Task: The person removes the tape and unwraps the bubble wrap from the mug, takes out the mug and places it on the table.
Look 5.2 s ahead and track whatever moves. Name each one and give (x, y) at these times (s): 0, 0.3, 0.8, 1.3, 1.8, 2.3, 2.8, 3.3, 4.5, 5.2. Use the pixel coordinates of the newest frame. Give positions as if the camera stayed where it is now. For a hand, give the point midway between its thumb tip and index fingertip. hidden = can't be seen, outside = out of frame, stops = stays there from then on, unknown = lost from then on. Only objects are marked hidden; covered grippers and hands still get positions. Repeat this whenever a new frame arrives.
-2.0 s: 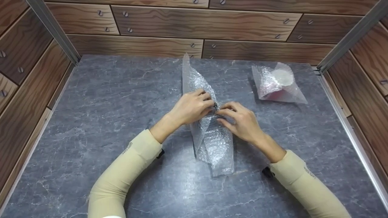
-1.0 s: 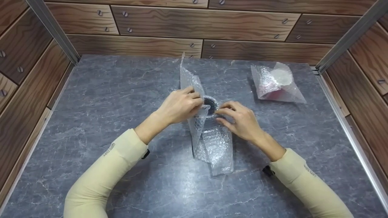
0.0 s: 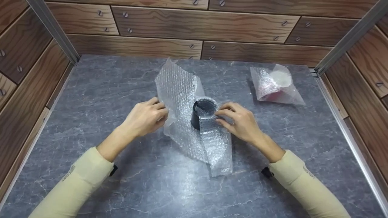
left hand: (169, 120) (160, 123) (147, 128) (141, 133) (143, 129) (153, 120) (185, 118) (199, 116) (203, 118) (202, 118)
right hand: (221, 120) (220, 120) (221, 121) (220, 120) (220, 120) (220, 120) (220, 120) (221, 120) (220, 120) (211, 122)

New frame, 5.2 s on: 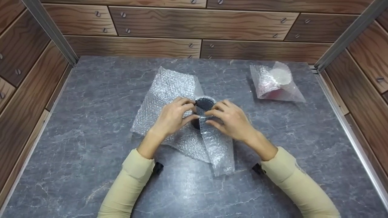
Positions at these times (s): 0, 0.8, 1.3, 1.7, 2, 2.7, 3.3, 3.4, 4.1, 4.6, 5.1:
right hand: (211, 122) (208, 122) (211, 119) (217, 118) (221, 119) (232, 117) (242, 117) (243, 117) (254, 116) (257, 118) (258, 120)

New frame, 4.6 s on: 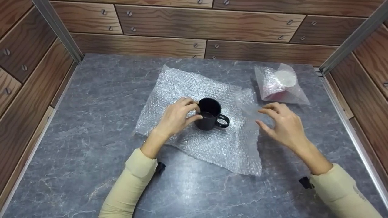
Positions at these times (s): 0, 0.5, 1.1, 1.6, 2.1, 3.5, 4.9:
right hand: (261, 120) (262, 122) (265, 121) (266, 122) (265, 123) (263, 124) (238, 122)

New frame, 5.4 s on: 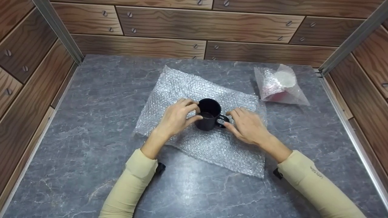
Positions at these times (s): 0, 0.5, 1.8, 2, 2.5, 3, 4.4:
black mug: (207, 114) (208, 114) (210, 115) (210, 116) (214, 117) (225, 119) (263, 117)
left hand: (206, 118) (206, 118) (208, 116) (206, 116) (200, 126) (197, 135) (184, 137)
right hand: (231, 122) (227, 123) (230, 123) (231, 123) (235, 124) (247, 126) (286, 128)

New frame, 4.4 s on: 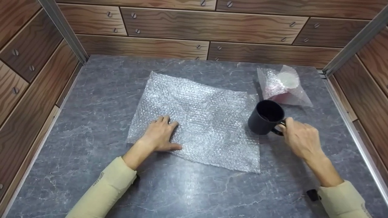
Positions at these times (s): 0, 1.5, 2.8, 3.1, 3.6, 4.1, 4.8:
black mug: (266, 117) (308, 130) (311, 133) stops
right hand: (288, 129) (331, 141) (334, 145) (332, 136) (297, 127) (264, 125) (244, 129)

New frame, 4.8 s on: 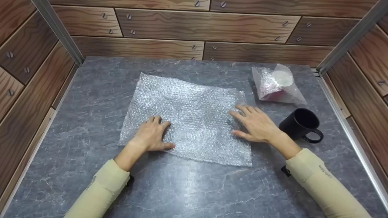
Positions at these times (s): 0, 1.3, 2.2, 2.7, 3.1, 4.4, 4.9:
clear bubble wrap sheet: (187, 119) (179, 114) (171, 110) (171, 111) (170, 111) (163, 109) (165, 109)
left hand: (179, 137) (181, 135) (197, 139) (201, 142) (201, 141) (188, 135) (192, 125)
right hand: (235, 124) (223, 132) (208, 135) (209, 134) (215, 126) (212, 132) (211, 131)

